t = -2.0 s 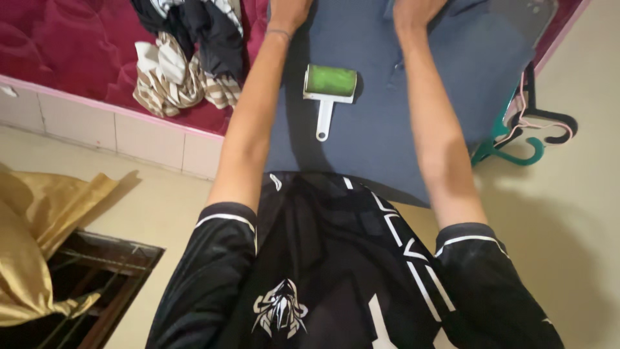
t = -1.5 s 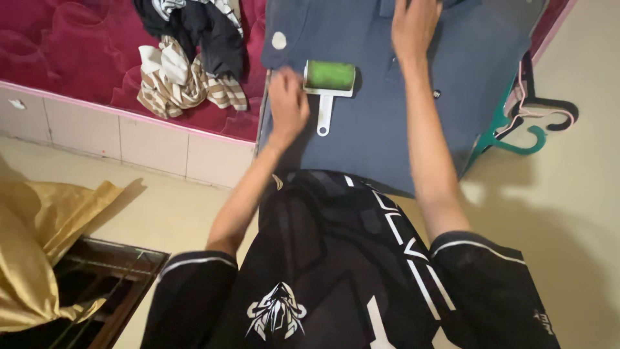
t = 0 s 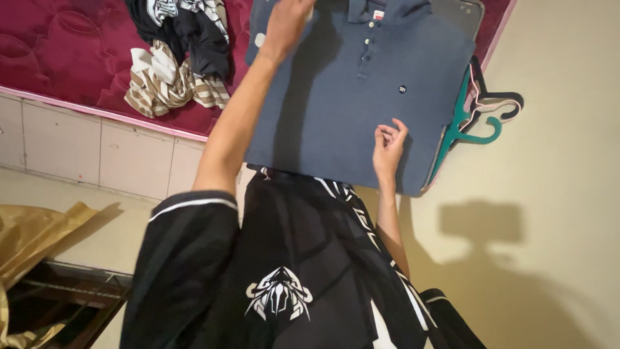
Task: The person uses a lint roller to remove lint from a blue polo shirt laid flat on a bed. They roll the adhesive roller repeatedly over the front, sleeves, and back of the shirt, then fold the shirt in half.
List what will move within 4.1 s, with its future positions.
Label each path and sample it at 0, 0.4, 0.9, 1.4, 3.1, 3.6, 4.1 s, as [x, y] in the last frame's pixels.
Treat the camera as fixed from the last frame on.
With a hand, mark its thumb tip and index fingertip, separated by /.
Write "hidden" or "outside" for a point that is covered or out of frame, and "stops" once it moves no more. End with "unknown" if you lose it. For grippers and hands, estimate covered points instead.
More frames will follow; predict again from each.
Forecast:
green lint roller with white handle: [310, 8] [318, 81] outside [321, 55] hidden [343, 50] [368, 21]
left hand: [305, 15]/[311, 4] [307, 107]/[316, 95] [350, 2]/outside [313, 96]/[320, 81] unknown
right hand: [379, 130]/[394, 119] [373, 126]/[392, 118] [373, 118]/[394, 108] [372, 61]/[370, 47] [374, 24]/[382, 14] [383, 33]/[385, 19] [381, 31]/[386, 19]

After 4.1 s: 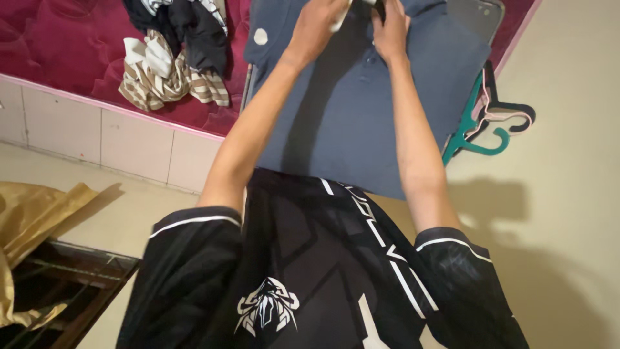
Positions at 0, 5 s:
right hand: [373, 12]/outside [384, 67]/[400, 58]

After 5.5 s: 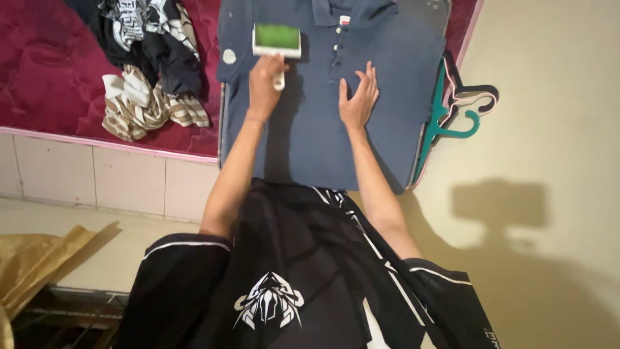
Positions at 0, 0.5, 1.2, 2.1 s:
green lint roller with white handle: [277, 47] [283, 70] [290, 102] [308, 42]
right hand: [344, 81]/[358, 72] [345, 83]/[362, 73] [293, 140]/[292, 129] [319, 45]/[312, 40]

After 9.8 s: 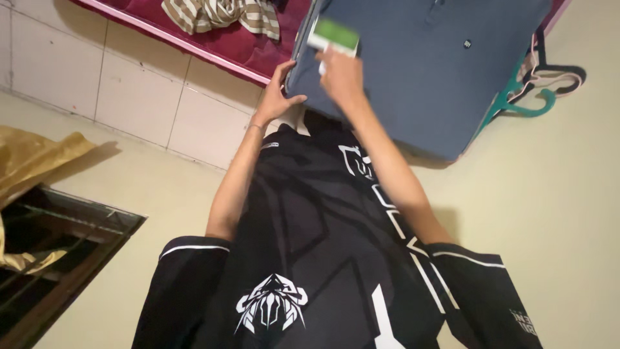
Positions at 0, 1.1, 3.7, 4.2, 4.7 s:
green lint roller with white handle: [332, 43] [353, 51] [379, 73] [376, 96] [387, 76]
left hand: [305, 100]/[294, 61] [282, 87]/[282, 65] [309, 116]/[332, 67] [308, 111]/[329, 63] [311, 116]/[324, 56]
right hand: [328, 69]/[318, 57] [353, 60]/[343, 55] [377, 99]/[368, 92] [371, 120]/[363, 110] [386, 90]/[377, 85]

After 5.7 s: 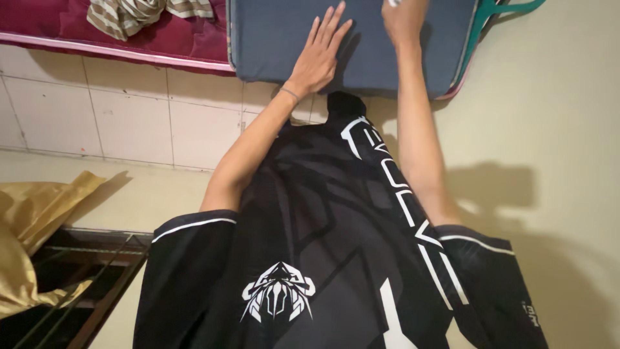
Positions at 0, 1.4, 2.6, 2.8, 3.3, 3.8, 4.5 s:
green lint roller with white handle: [393, 2] [398, 7] [406, 10] [397, 40] [378, 61] stops
left hand: [330, 56]/[346, 18] [333, 45]/[339, 18] [318, 47]/[322, 19] [325, 39]/[329, 12] [336, 56]/[338, 28] [330, 55]/[333, 28] [335, 55]/[338, 29]
right hand: outside [395, 10]/[386, 1] [408, 12]/[403, 4] [395, 70]/[385, 62] [374, 84]/[366, 76] unknown

